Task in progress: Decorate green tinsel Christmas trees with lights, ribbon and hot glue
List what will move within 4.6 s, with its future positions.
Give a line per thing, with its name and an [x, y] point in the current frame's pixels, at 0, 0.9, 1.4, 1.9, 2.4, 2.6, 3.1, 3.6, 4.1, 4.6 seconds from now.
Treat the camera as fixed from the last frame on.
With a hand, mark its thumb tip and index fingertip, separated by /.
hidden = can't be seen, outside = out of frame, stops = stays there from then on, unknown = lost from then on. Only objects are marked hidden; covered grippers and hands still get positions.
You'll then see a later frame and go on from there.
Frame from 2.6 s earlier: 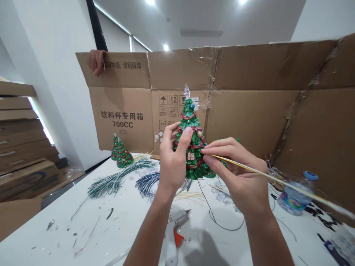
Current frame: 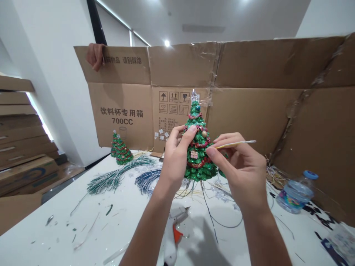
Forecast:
green Christmas tree with red ribbon: [198, 146] [212, 148] [232, 143] [232, 143] [233, 143] [233, 140] [232, 139] [230, 138] stops
yellow and white LED wire: [233, 144] [223, 152] [219, 155] [217, 154] [254, 143] [253, 143] hidden hidden hidden hidden
left hand: [197, 124]/[195, 128] [207, 136]/[205, 142] [218, 160]/[219, 171] [212, 158]/[209, 170] [209, 157]/[214, 151] [221, 157]/[233, 156] [228, 152]/[239, 155] [222, 152]/[238, 147] [222, 151]/[234, 146] [222, 149]/[232, 144]
right hand: [207, 149]/[212, 152] [223, 142]/[217, 138] [252, 134]/[244, 135] [267, 135]/[237, 136] [263, 134]/[242, 135] [261, 134]/[234, 132] [258, 133]/[241, 128] [260, 133]/[237, 133] [254, 134]/[238, 139] [255, 132]/[239, 139]

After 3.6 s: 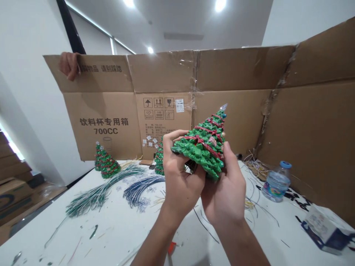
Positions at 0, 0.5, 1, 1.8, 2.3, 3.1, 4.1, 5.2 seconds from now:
left hand: [199, 158]/[210, 153] [199, 157]/[206, 152] [199, 155]/[206, 150] [196, 157]/[202, 150] [198, 156]/[204, 152] [198, 156]/[201, 149] [206, 161]/[218, 151] [213, 166]/[213, 147]
right hand: [228, 137]/[211, 138] [220, 139]/[212, 144] [220, 138]/[212, 143] [210, 145]/[210, 142] [213, 145]/[207, 139] [212, 145]/[209, 148] [219, 145]/[213, 136] [220, 146]/[215, 134]

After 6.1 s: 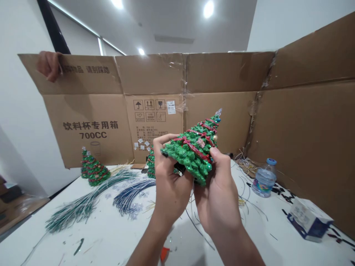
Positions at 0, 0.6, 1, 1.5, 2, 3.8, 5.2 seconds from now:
green Christmas tree with red ribbon: [195, 147] [193, 148] [192, 149] [198, 147] [197, 144] outside outside
white hot glue gun with orange trigger: [164, 252] [164, 252] [164, 252] [164, 252] [164, 252] outside hidden
left hand: [194, 159]/[198, 152] [193, 160]/[196, 147] [190, 159]/[193, 147] [202, 165]/[208, 150] [214, 175]/[208, 149] outside outside
right hand: [206, 149]/[203, 140] [203, 152]/[200, 140] [202, 152]/[200, 140] [211, 148]/[205, 142] [207, 150]/[207, 146] outside/[148, 261] unknown

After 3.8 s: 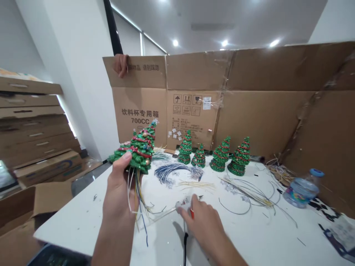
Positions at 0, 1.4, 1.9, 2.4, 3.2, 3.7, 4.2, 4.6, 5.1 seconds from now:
green Christmas tree with red ribbon: [137, 150] [157, 197] [161, 197] [161, 198] [161, 197] [149, 195] [151, 202] [164, 205] [173, 206]
white hot glue gun with orange trigger: [187, 210] hidden hidden [205, 233] [206, 232] [203, 220] [180, 226] [179, 236] [179, 236]
left hand: [133, 150]/[134, 148] [163, 210]/[153, 190] [165, 216]/[162, 208] [165, 216]/[163, 214] [165, 213]/[163, 209] [144, 201]/[147, 198] [144, 212]/[148, 211] [166, 221]/[165, 200] [179, 226]/[177, 209]

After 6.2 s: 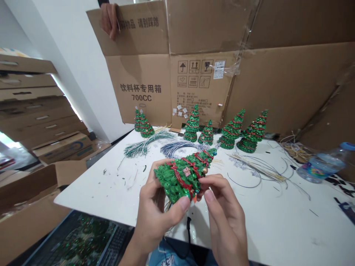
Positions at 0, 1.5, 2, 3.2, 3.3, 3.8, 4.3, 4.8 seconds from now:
green Christmas tree with red ribbon: [183, 176] [188, 179] [193, 185] [191, 185] [191, 184] [189, 182] [181, 173] [183, 176]
left hand: [190, 196]/[187, 178] [192, 205]/[192, 180] [199, 218]/[199, 198] [195, 213]/[196, 196] [194, 212]/[196, 195] [196, 205]/[195, 189] [184, 192]/[182, 172] [189, 193]/[188, 179]
right hand: [209, 188]/[200, 184] [207, 187]/[223, 177] [210, 193]/[218, 177] [205, 192]/[216, 177] [205, 192]/[215, 177] [203, 189]/[213, 175] [213, 189]/[212, 183] [226, 192]/[213, 208]

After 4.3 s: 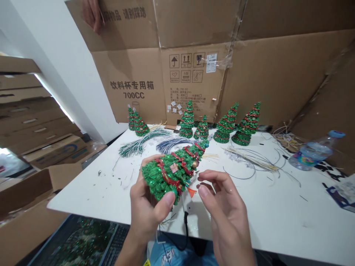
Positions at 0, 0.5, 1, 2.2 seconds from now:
left hand: [174, 188]/[173, 169] [180, 189]/[178, 176] [183, 194]/[180, 185] [184, 197]/[181, 184]
right hand: [203, 183]/[204, 178] [215, 186]/[203, 203] [214, 184]/[206, 187] [208, 186]/[202, 191]

